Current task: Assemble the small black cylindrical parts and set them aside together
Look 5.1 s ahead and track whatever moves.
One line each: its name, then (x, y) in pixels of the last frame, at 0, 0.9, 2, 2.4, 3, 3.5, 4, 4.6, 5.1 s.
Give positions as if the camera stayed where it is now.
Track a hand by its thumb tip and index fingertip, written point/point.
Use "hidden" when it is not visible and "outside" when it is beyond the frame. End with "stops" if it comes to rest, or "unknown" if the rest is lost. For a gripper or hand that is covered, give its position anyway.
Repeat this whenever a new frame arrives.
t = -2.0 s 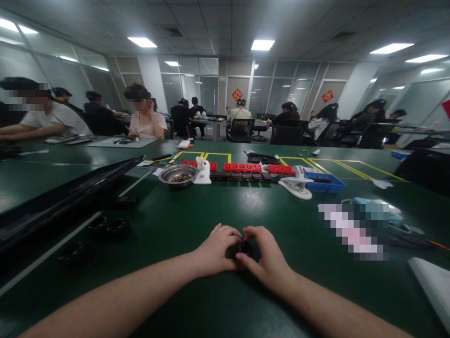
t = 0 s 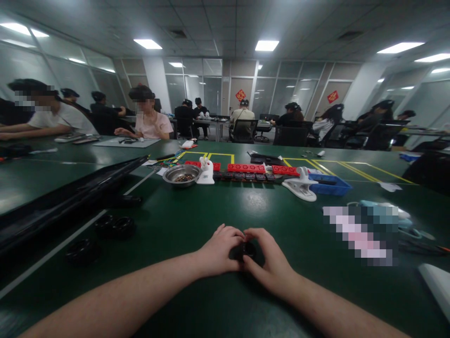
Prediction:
left hand: (246, 269)/(249, 246) (247, 270)/(249, 247) (249, 271)/(248, 248) (246, 268)/(248, 247) (244, 267)/(247, 246) (245, 265)/(245, 245) (247, 263)/(244, 243) (244, 262)/(243, 245) (243, 260)/(243, 245)

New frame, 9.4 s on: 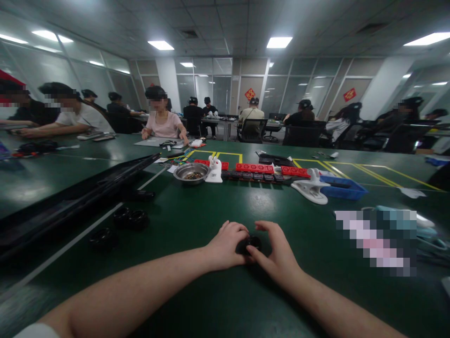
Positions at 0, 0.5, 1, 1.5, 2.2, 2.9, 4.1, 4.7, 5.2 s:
right hand: (253, 245)/(254, 225) (253, 245)/(254, 226) (255, 246)/(252, 230) (254, 245)/(252, 228) (256, 246)/(253, 225) (253, 246)/(253, 227) (256, 247)/(248, 232) stops

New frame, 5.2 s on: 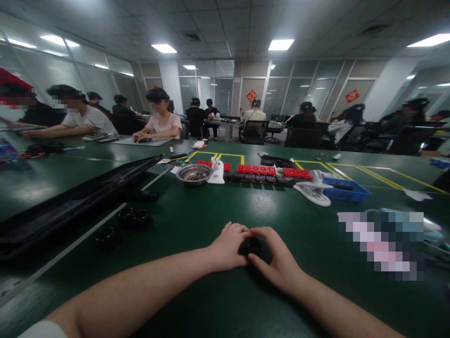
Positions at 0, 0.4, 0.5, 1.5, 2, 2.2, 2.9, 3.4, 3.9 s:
right hand: (254, 253)/(251, 234) (258, 248)/(253, 234) (260, 249)/(253, 230) (259, 248)/(254, 231) (260, 248)/(253, 230) (259, 246)/(254, 228) (256, 247)/(257, 227) (257, 246)/(255, 228) (257, 247)/(254, 231)

